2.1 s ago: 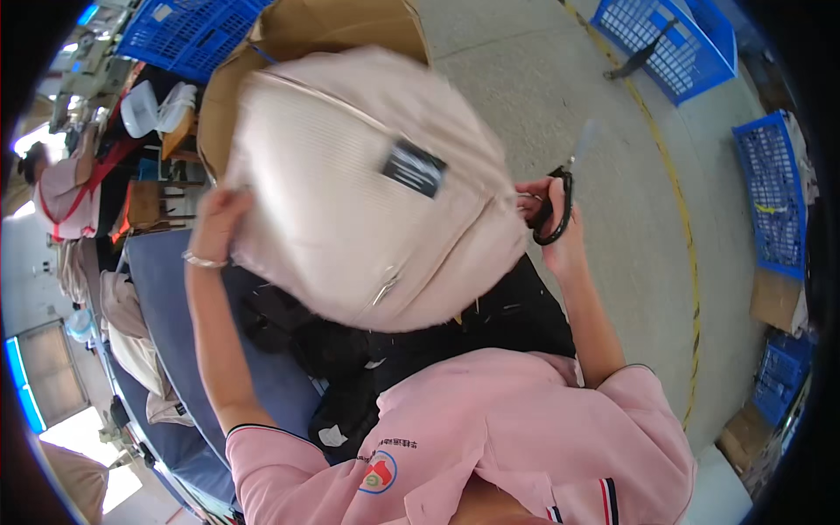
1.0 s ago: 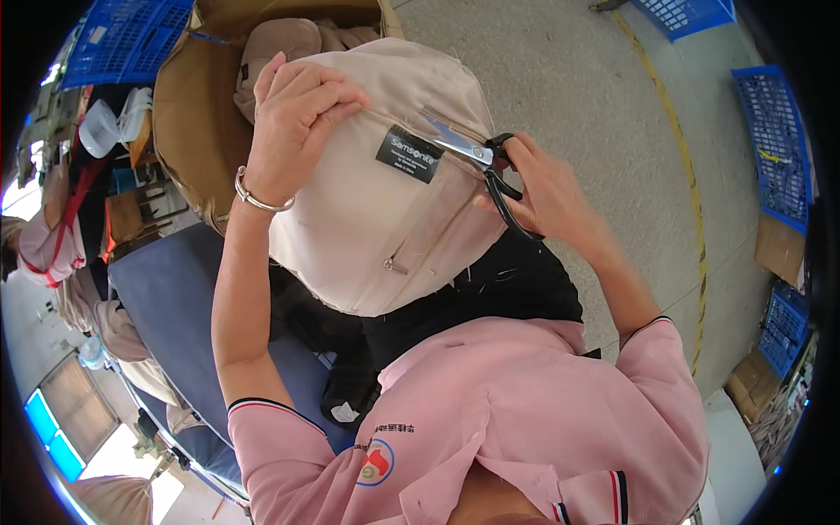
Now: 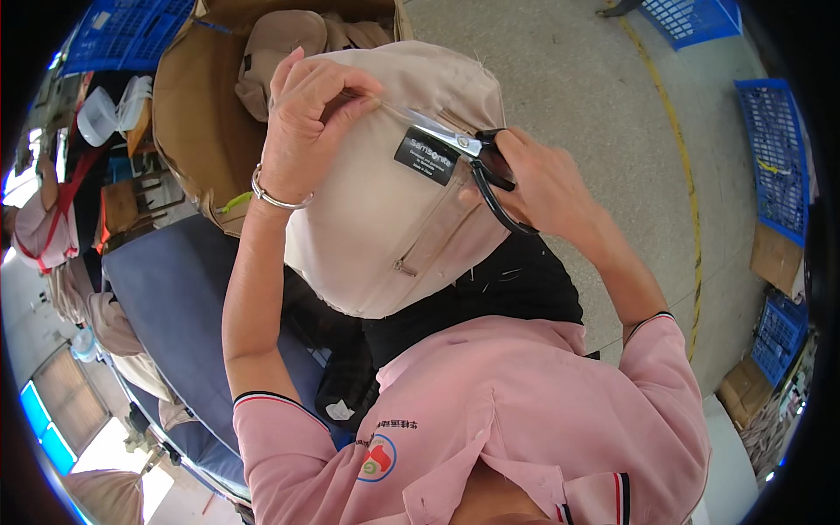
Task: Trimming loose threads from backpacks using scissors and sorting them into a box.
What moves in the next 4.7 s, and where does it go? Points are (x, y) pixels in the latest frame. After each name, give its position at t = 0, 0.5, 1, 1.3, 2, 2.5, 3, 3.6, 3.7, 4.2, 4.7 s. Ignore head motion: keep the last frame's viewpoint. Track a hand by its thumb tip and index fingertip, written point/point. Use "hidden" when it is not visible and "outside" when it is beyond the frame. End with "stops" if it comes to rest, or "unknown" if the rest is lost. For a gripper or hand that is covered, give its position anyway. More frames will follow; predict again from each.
black-handled scissors: (471, 147) (498, 155) (512, 183) (489, 245) (547, 147) (540, 136) (473, 106) (486, 122) (481, 125) (464, 128) (467, 128)
beige backpack: (394, 180) (372, 178) (363, 176) (326, 195) (249, 217) (320, 228) (358, 183) (370, 201) (370, 201) (368, 203) (364, 204)
left hand: (367, 103)/(377, 88) (300, 282)/(285, 277) (306, 290)/(308, 284) (247, 295)/(247, 288) (201, 353)/(189, 345) (249, 192)/(251, 180) (326, 131)/(324, 121) (361, 121)/(366, 116) (360, 121)/(366, 116) (359, 117)/(363, 99) (369, 141)/(368, 99)
right hand: (466, 192)/(506, 164) (482, 181)/(511, 183) (492, 198)/(500, 209) (471, 271)/(480, 276) (518, 165)/(524, 173) (493, 149)/(495, 127) (460, 127)/(480, 107) (484, 164)/(513, 119) (484, 168)/(512, 118) (471, 178)/(497, 127) (473, 174)/(493, 123)

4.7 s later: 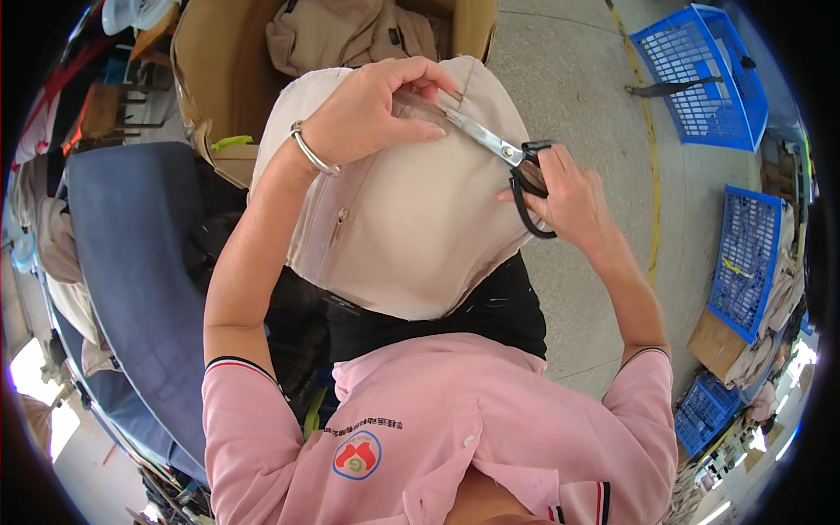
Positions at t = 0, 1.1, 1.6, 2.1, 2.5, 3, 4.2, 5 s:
black-handled scissors: (513, 156) (541, 137) (534, 132) (522, 130) (521, 117) (533, 188) (509, 197) (549, 183)
beige backpack: (394, 192) (405, 186) (391, 189) (365, 177) (394, 182) (383, 179) (47, 316) (64, 268)
left hand: (434, 133)/(449, 93) (271, 139)/(241, 116) (305, 245)/(292, 228) (252, 174)/(245, 148) (310, 202)/(250, 179) (304, 224)/(291, 213) (61, 372)/(68, 388) (105, 141)/(102, 130)
right hand: (502, 200)/(538, 162) (520, 172)/(559, 160) (512, 160)/(543, 159) (482, 158)/(500, 152) (482, 146)/(493, 138) (510, 201)/(512, 199) (504, 205)/(494, 212) (533, 191)/(525, 199)

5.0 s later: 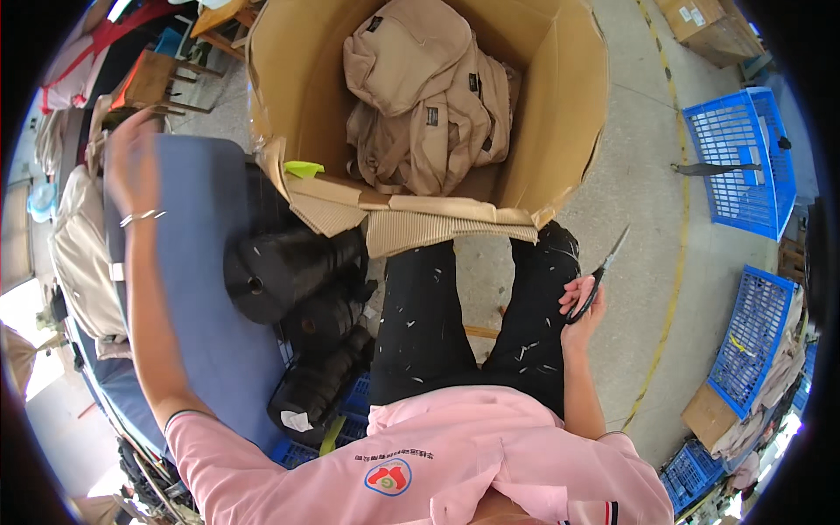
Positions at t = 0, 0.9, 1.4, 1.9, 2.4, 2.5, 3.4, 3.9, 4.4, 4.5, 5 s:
black-handled scissors: (598, 273) (587, 278) (593, 270) (612, 292) (611, 310) (613, 310) (578, 280) (572, 280) (573, 273) (570, 267) (568, 258)
beige backpack: (407, 55) (401, 41) (425, 64) (490, 282) (487, 295) (488, 296) (502, 302) (503, 303) (506, 300) (505, 300) (493, 294)
left hand: (143, 136)/(140, 121) (371, 50)/(357, 54) (209, 59)/(247, 42) (432, 167)/(444, 112) (536, 201)/(546, 198) (541, 204)/(546, 203) (560, 213)/(551, 211) (556, 213)/(551, 213) (560, 213)/(554, 208) (559, 213)/(553, 207) (533, 183)/(534, 182)
right hand: (583, 279)/(573, 283) (571, 287)/(570, 287) (587, 275)/(573, 278) (587, 302)/(583, 294) (574, 329)/(587, 317) (574, 332)/(588, 319) (557, 316)/(586, 291) (552, 315)/(581, 296) (551, 310)/(582, 282) (551, 303)/(582, 283) (549, 294)/(580, 276)

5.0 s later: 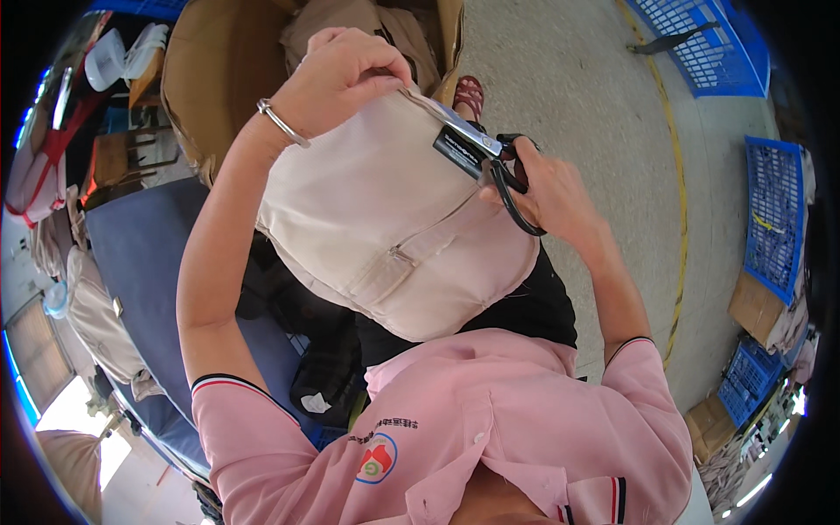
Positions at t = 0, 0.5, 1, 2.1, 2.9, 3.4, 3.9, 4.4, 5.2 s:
black-handled scissors: (495, 148) (546, 129) (466, 209) (500, 187) (478, 175) (481, 172) (467, 163) (468, 159) (476, 154)
beige backpack: (396, 203) (401, 193) (394, 224) (390, 230) (388, 225) (385, 221) (383, 219) (375, 214) (354, 220)
left hand: (390, 84)/(394, 83) (343, 134)/(335, 108) (412, 163)/(425, 154) (386, 144)/(379, 140) (386, 138)/(380, 140) (375, 131)/(391, 123) (375, 124)/(394, 88) (313, 281)/(305, 278) (350, 312)/(348, 306)
right hand: (486, 192)/(520, 164) (514, 153)/(525, 158) (481, 227)/(495, 206) (486, 231)/(520, 190) (473, 220)/(515, 185) (483, 212)/(513, 188) (469, 203)/(503, 177) (461, 200)/(500, 172) (457, 198)/(488, 192)

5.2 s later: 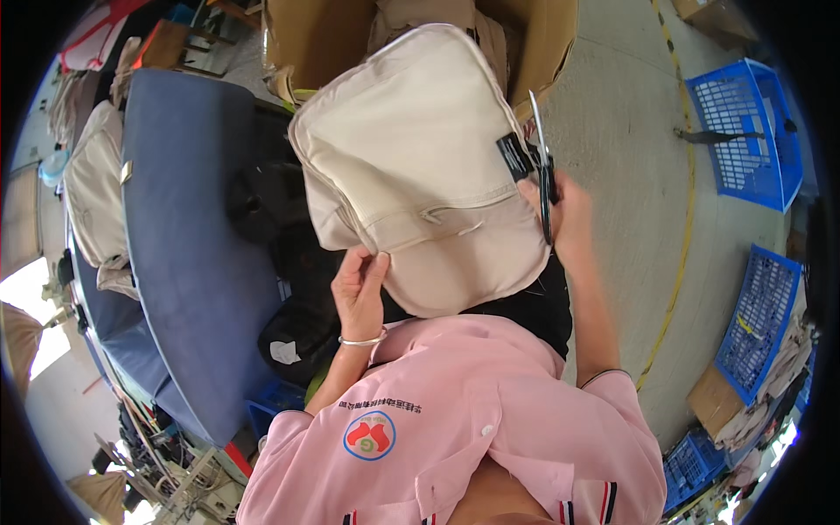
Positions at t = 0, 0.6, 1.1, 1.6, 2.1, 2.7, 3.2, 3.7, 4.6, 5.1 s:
black-handled scissors: (543, 160) (680, 219) (612, 139) (614, 207) (606, 205) (584, 145) (606, 134) (593, 185) (583, 176) (603, 184)
beige backpack: (420, 173) (455, 170) (479, 140) (497, 161) (505, 165) (503, 165) (501, 167) (496, 164) stops
left hand: (380, 258)/(380, 251) (270, 176)/(289, 154) (483, 46)/(480, 42) (548, 111)/(544, 105) (563, 127)/(549, 122) (551, 148)/(552, 124) (543, 152)/(545, 109) (543, 150)/(543, 109) (545, 149)/(552, 100) (519, 107)/(525, 93)
right hand: (516, 189)/(540, 196) (657, 212)/(651, 209) (598, 153)/(610, 142) (590, 222)/(596, 214) (586, 227)/(614, 218) (566, 166)/(580, 155) (579, 161)/(583, 153) (575, 213)/(611, 198) (568, 205)/(602, 194) (588, 199)/(606, 190)

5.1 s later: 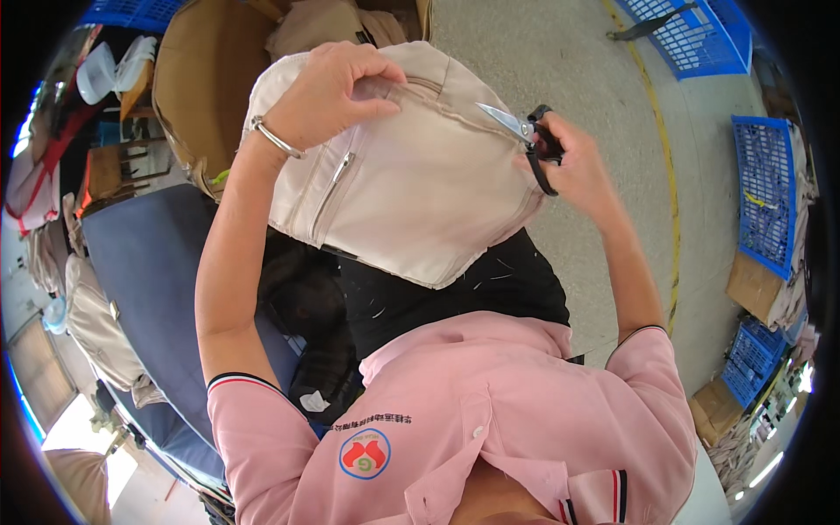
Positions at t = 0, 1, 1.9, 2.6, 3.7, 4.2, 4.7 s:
black-handled scissors: (529, 134) (450, 311) (488, 144) (486, 146) (575, 151) (526, 196) (515, 163)
beige backpack: (396, 165) (375, 207) (381, 180) (372, 176) (149, 202) (111, 312) (93, 344)
left hand: (392, 105)/(394, 86) (319, 244)/(316, 232) (388, 135)/(390, 132) (389, 128)/(389, 128) (60, 296)/(53, 288) (112, 351)/(107, 362) (86, 343)/(82, 343)
right hand: (518, 157)/(536, 138) (480, 281)/(486, 290) (490, 190)/(527, 141) (480, 190)/(524, 154) (567, 159)/(564, 178) (507, 197)/(522, 212) (495, 181)/(521, 195)

